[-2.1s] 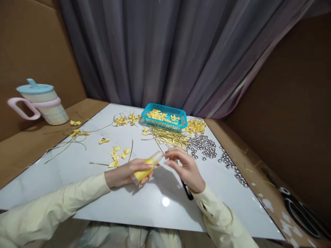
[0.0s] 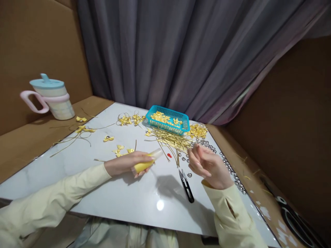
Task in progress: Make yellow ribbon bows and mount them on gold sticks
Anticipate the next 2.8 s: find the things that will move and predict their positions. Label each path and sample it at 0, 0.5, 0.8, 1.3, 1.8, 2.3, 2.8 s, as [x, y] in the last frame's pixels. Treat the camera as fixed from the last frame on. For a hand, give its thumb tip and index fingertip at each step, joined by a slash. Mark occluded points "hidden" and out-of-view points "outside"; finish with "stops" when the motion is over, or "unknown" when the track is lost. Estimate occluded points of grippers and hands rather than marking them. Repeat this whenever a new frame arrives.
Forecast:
yellow thread spool: [147, 162] [147, 168] [144, 153] [145, 169] [145, 184] [142, 187] [135, 170]
left hand: [155, 157]/[151, 166] [156, 176]/[147, 174] [151, 148]/[149, 156] [156, 170]/[146, 177] [149, 195]/[143, 190] [143, 194]/[144, 192] [141, 171]/[144, 180]
right hand: [195, 144]/[199, 160] [194, 129]/[195, 140] [250, 145]/[242, 170] [224, 133]/[219, 150] [208, 135]/[207, 152] [196, 144]/[192, 155] [191, 152]/[186, 162]

